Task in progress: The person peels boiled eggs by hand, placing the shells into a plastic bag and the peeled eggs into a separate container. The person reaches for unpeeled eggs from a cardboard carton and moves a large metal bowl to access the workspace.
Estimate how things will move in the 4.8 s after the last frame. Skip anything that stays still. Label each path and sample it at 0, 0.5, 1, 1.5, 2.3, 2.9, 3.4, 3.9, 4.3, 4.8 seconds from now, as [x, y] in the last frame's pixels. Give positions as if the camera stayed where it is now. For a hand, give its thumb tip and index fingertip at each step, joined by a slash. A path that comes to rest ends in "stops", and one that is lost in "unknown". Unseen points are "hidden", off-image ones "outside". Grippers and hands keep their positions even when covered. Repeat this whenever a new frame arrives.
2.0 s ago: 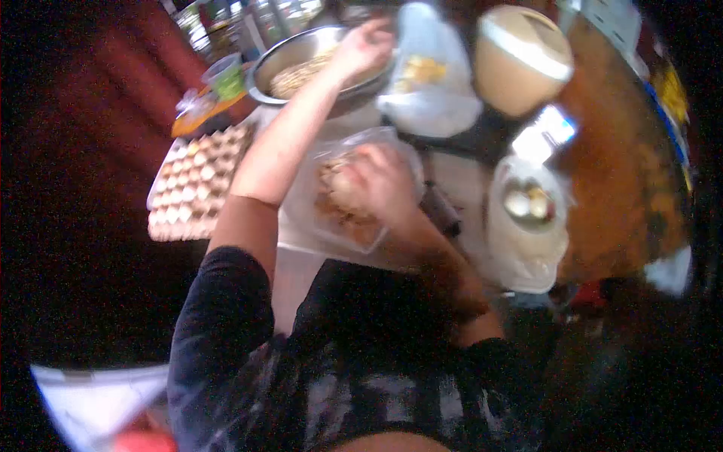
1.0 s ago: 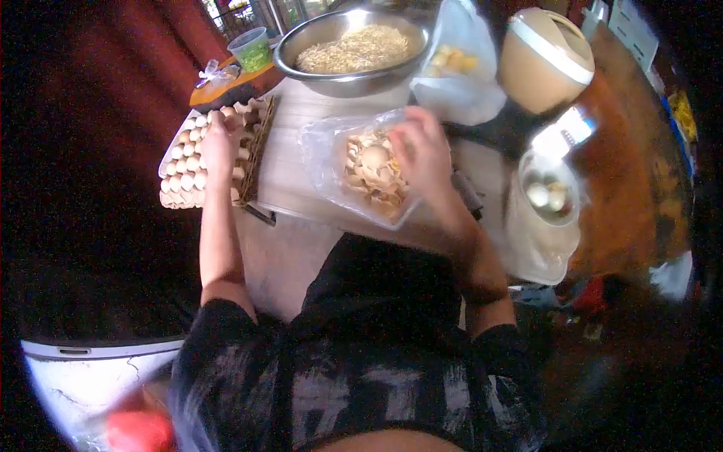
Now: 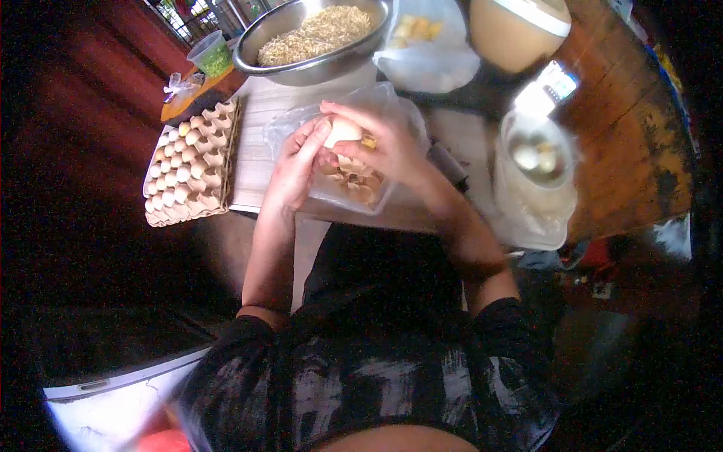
boiled egg: [342, 132] [339, 137] [325, 124] [340, 128] [343, 127] [345, 128] [333, 136] [344, 135] [335, 135] [343, 130]
left hand: [323, 122]/[340, 119] [324, 124]/[338, 122] [307, 122]/[326, 115] [332, 128]/[332, 109] [332, 123]/[344, 118] [332, 120]/[348, 120] [318, 117]/[337, 123] [333, 120]/[344, 126] [325, 122]/[332, 117] [343, 124]/[335, 115]
right hand: [335, 149]/[328, 104] [339, 141]/[328, 110] [352, 113]/[347, 100] [361, 110]/[354, 111] [354, 113]/[347, 103] [357, 115]/[360, 108] [346, 122]/[351, 111] [352, 117]/[352, 115] [363, 109]/[367, 106] [348, 123]/[350, 105]

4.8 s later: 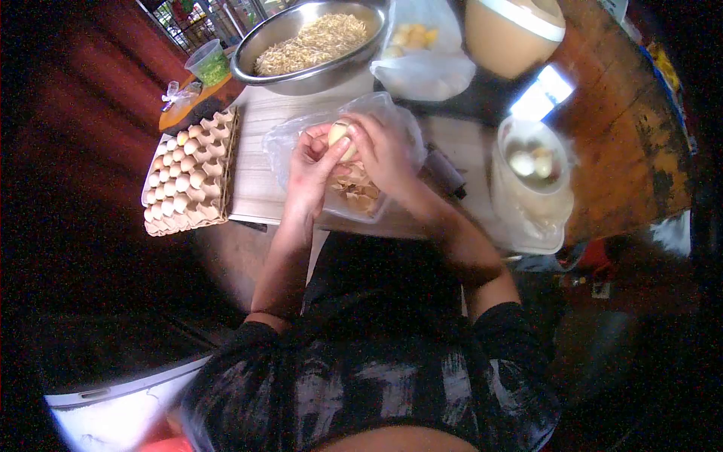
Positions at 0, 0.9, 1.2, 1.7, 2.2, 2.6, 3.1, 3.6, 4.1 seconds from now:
boiled egg: [341, 140] [328, 137] [314, 136] [338, 137] [342, 138] [314, 130] [331, 127] [357, 35] hidden
left hand: [341, 134]/[333, 124] [325, 131]/[330, 128] [307, 127]/[313, 127] [333, 131]/[339, 127] [329, 129]/[342, 128] [293, 123]/[321, 117] [321, 122]/[324, 119] [366, 34]/[354, 19] outside
right hand: [346, 133]/[348, 115] [344, 130]/[343, 111] [348, 127]/[349, 104] [348, 131]/[350, 112] [358, 122]/[354, 112] [351, 123]/[355, 110] [341, 139]/[354, 135] [342, 145]/[351, 140] [347, 149]/[350, 131]

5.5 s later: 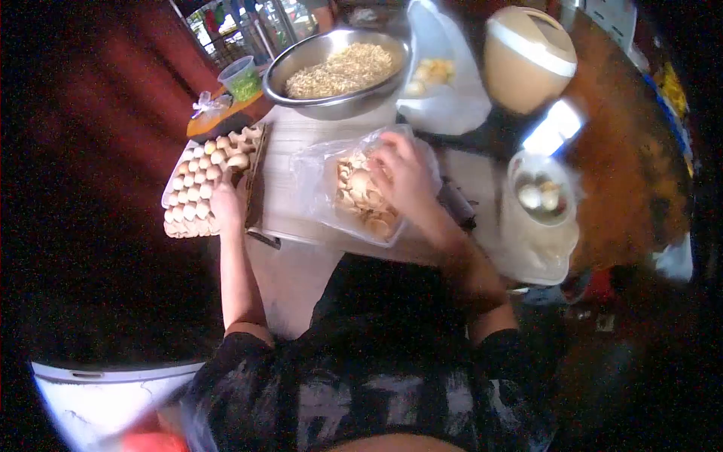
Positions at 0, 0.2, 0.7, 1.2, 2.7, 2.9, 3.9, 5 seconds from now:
boiled egg: [237, 163] [232, 175] [239, 158] [291, 154] [374, 161] [374, 161] [372, 158] [369, 155]
left hand: [243, 176]/[229, 165] [241, 174]/[227, 163] [249, 154]/[228, 150] [311, 157]/[296, 138] [369, 153]/[383, 150] [368, 151]/[383, 150] [378, 165]/[373, 151] [356, 162]/[365, 150]
right hand: [373, 164]/[378, 155] [372, 163]/[376, 156] [372, 165]/[378, 160] [356, 181]/[361, 154] [373, 161]/[368, 136] [372, 160]/[367, 136] [396, 142]/[392, 139] [390, 141]/[390, 138]

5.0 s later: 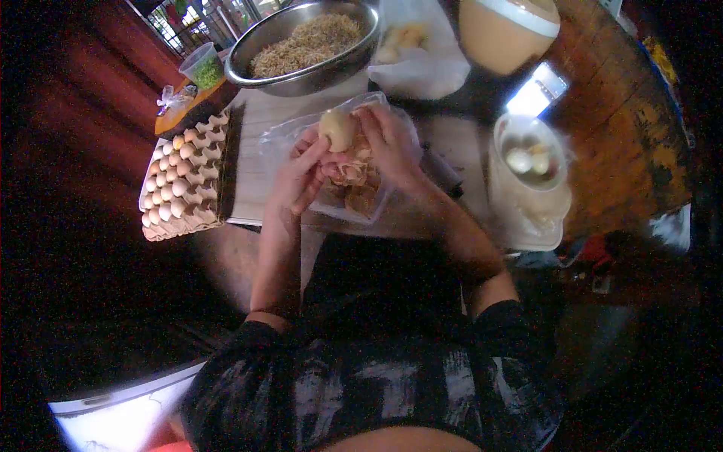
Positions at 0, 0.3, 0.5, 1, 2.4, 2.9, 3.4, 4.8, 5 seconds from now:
boiled egg: [337, 129] [334, 125] [338, 127] [343, 129] [342, 137] [331, 139] [332, 129] [389, 26] hidden
left hand: [324, 138]/[334, 123] [339, 136]/[333, 118] [350, 141]/[334, 119] [347, 140]/[336, 122] [332, 133]/[333, 128] [322, 131]/[330, 119] [333, 133]/[323, 105] [390, 20]/[386, 12] [410, 5]/outside
right hand: [360, 111]/[361, 108] [355, 119]/[355, 110] [352, 124]/[351, 112] [363, 115]/[360, 110] [352, 123]/[354, 116] [359, 119]/[357, 118] [344, 129]/[348, 112] [337, 148]/[344, 127] [338, 151]/[344, 132]

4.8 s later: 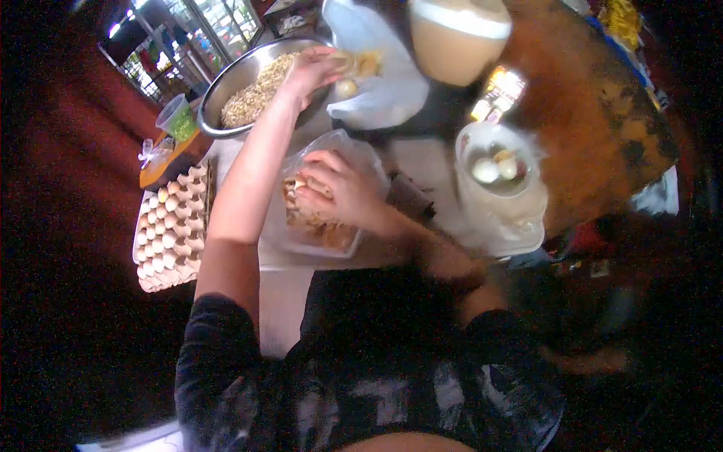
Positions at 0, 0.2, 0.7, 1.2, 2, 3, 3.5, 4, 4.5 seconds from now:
boiled egg: hidden hidden hidden hidden [225, 223] [300, 188] [297, 189] [296, 188] [279, 174]
left hand: [339, 57]/[336, 49] [360, 35]/[343, 22] [325, 62]/[324, 43] [170, 245]/[157, 251] [236, 220]/[218, 211] [289, 178]/[304, 169] [288, 178]/[302, 169] [290, 177]/[301, 175] [258, 166]/[281, 161]
right hand: [302, 192]/[307, 171] [303, 195]/[307, 176] [303, 189]/[301, 174] [307, 186]/[297, 162] [312, 174]/[307, 158] [299, 197]/[288, 159] [300, 192]/[287, 161] [299, 189]/[288, 164] [297, 194]/[287, 185]

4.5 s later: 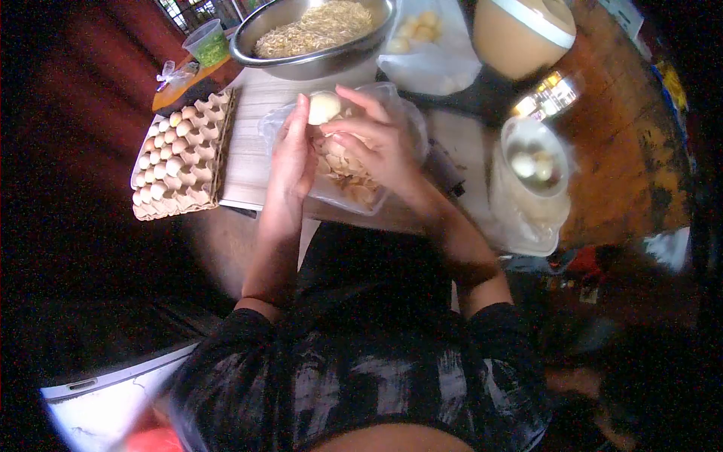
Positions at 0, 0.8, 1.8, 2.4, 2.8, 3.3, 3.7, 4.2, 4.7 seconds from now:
boiled egg: [324, 108] [360, 123] [359, 123] [360, 118] [359, 116] [349, 116] [352, 121] [344, 124] [343, 120]
left hand: [300, 96]/[324, 98] [350, 127]/[352, 113] [338, 124]/[351, 116] [353, 125]/[350, 113] [348, 123]/[350, 111] [344, 125]/[340, 108] [350, 129]/[344, 115] [356, 131]/[346, 109] [344, 128]/[340, 112]
right hand: [338, 135]/[330, 122] [378, 107]/[363, 100] [387, 98]/[371, 102] [385, 100]/[374, 102] [378, 102]/[374, 102] [376, 103]/[373, 102] [370, 106]/[368, 104] [364, 115]/[366, 105] [363, 117]/[362, 107]

